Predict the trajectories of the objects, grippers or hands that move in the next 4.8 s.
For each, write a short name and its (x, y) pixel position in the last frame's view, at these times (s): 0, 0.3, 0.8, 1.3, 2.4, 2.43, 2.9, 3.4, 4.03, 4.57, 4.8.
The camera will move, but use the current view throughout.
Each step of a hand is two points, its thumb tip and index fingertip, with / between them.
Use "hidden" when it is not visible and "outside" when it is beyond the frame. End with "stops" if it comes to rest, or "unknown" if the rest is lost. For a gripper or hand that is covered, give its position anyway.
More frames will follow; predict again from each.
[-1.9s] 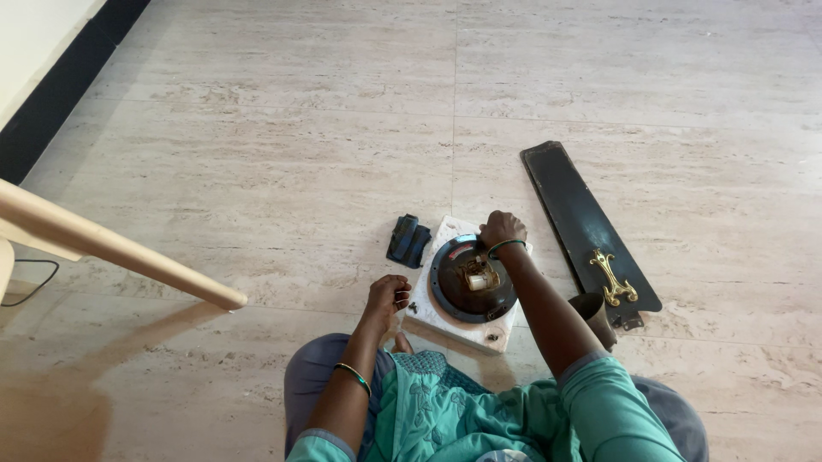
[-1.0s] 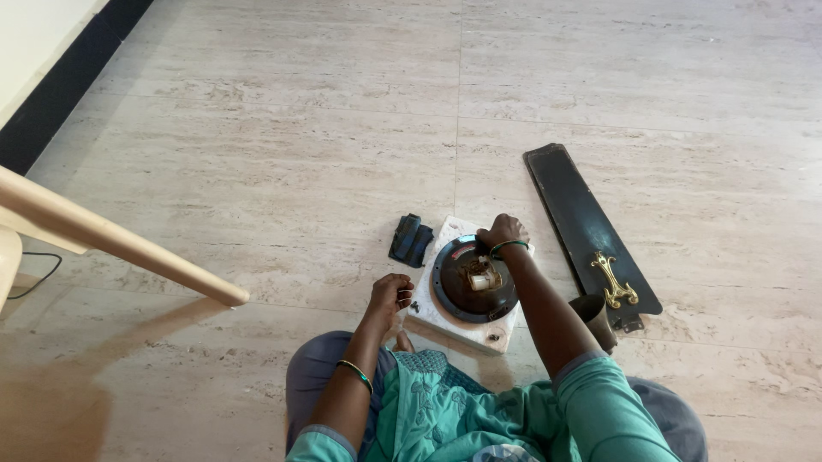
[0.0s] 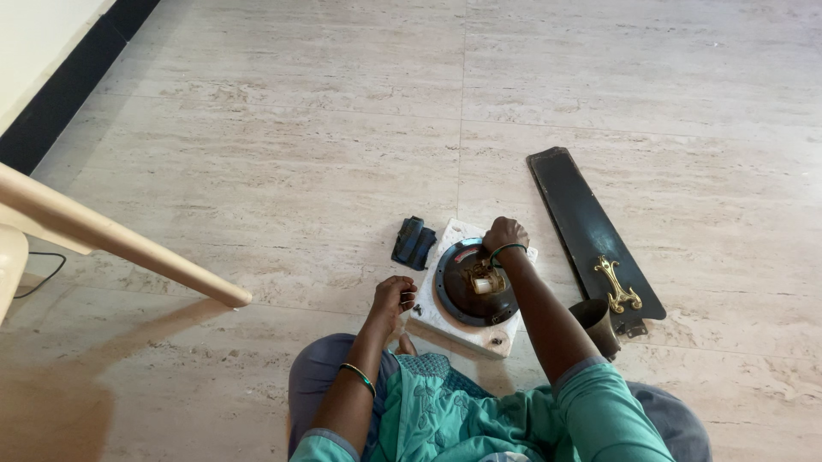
small dark screws: hidden hidden hidden hidden hidden hidden hidden hidden hidden (477, 377) (523, 285)
left hand: (406, 284)/(411, 283) (403, 289)/(410, 284) (408, 288)/(412, 283) (410, 288)/(413, 283) (411, 287)/(416, 283) (411, 287)/(416, 283) (429, 299)/(443, 301) (455, 351)/(464, 347) (475, 372)/(484, 369) (469, 361)/(485, 374) (411, 327)/(426, 317)
right hand: (489, 242)/(498, 241) (489, 241)/(498, 237) (492, 238)/(497, 235) (490, 238)/(496, 237) (486, 240)/(491, 237) (485, 240)/(490, 237) (478, 280)/(481, 272) (580, 315)/(573, 307) (478, 380)/(474, 371) (482, 370)/(481, 366) (518, 282)/(518, 280)

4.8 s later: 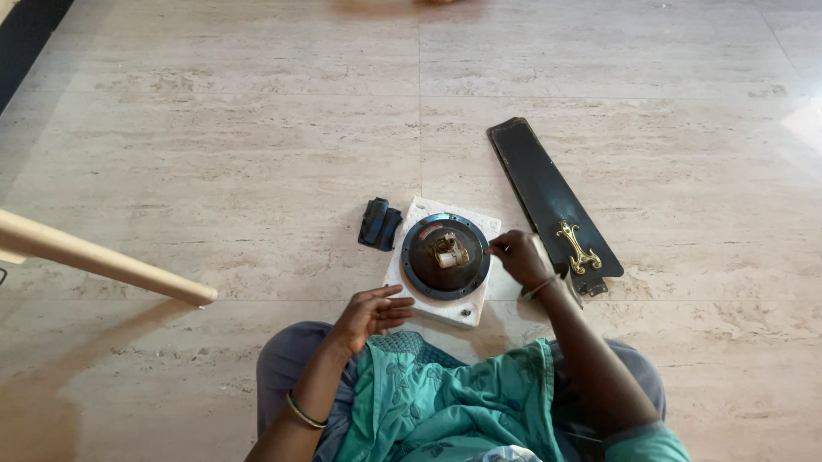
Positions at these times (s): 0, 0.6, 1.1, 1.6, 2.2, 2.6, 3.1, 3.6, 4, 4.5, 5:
dark bell-shaped fan canopy: (565, 284) (565, 284) (565, 284) (565, 284) (565, 284) (554, 288) (557, 261) (529, 273) (430, 318) (366, 278) (353, 276)
green-handled screwdriver: hidden hidden hidden hidden hidden (636, 317) (643, 330) (604, 327) (569, 324) (537, 306) (516, 294)
small dark screws: (489, 248) (445, 222) (416, 205) (423, 202) stops
left hand: (386, 299)/(401, 289) (374, 272)/(385, 269) (376, 271)/(388, 266) (378, 275)/(388, 268) (363, 276)/(368, 267) (351, 282)/(355, 273) (353, 279)/(358, 271) (379, 282)/(397, 281) (402, 284)/(424, 282) (329, 264)/(356, 254) (314, 275)/(338, 255)
right hand: (486, 247)/(486, 245) (440, 204)/(440, 205) (422, 208)/(418, 206) (427, 198)/(422, 195) (644, 275)/(635, 253) (570, 278)/(566, 259) (575, 286)/(576, 276) (559, 286)/(555, 278) (522, 306)/(499, 288) (519, 304)/(509, 279) (521, 302)/(515, 281)

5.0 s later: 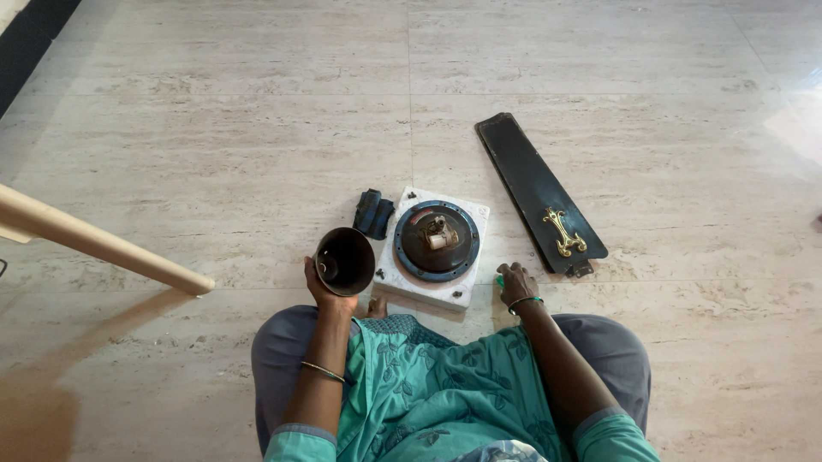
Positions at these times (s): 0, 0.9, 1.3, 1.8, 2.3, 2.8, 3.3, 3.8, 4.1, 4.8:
dark bell-shaped fan canopy: (344, 262) (360, 252) (346, 249) (295, 249) (308, 260) (317, 257) (418, 256) (431, 293) (435, 299) (434, 289)
green-handled screwdriver: (501, 282) (500, 280) (499, 281) (525, 290) stops
dark blue folded cloth: (374, 214) (374, 214) (374, 214) (374, 214) (374, 214) (347, 204) (436, 264) (434, 324) hidden hidden
left hand: (307, 261)/(330, 243) (326, 248)/(339, 247) (315, 244)/(326, 247) (274, 255)/(292, 238) (285, 258)/(298, 243) (293, 258)/(306, 242) (396, 236)/(411, 233) (425, 266)/(430, 261) (431, 280)/(439, 269) (424, 269)/(437, 265)
right hand: (506, 290)/(500, 270) (503, 286)/(497, 271) (501, 287)/(496, 271) (422, 236)/(418, 232) (355, 248)/(341, 221) (350, 213)/(349, 198) (452, 291)/(444, 263) (436, 347)/(427, 303) (434, 339)/(422, 304) (439, 336)/(426, 297)

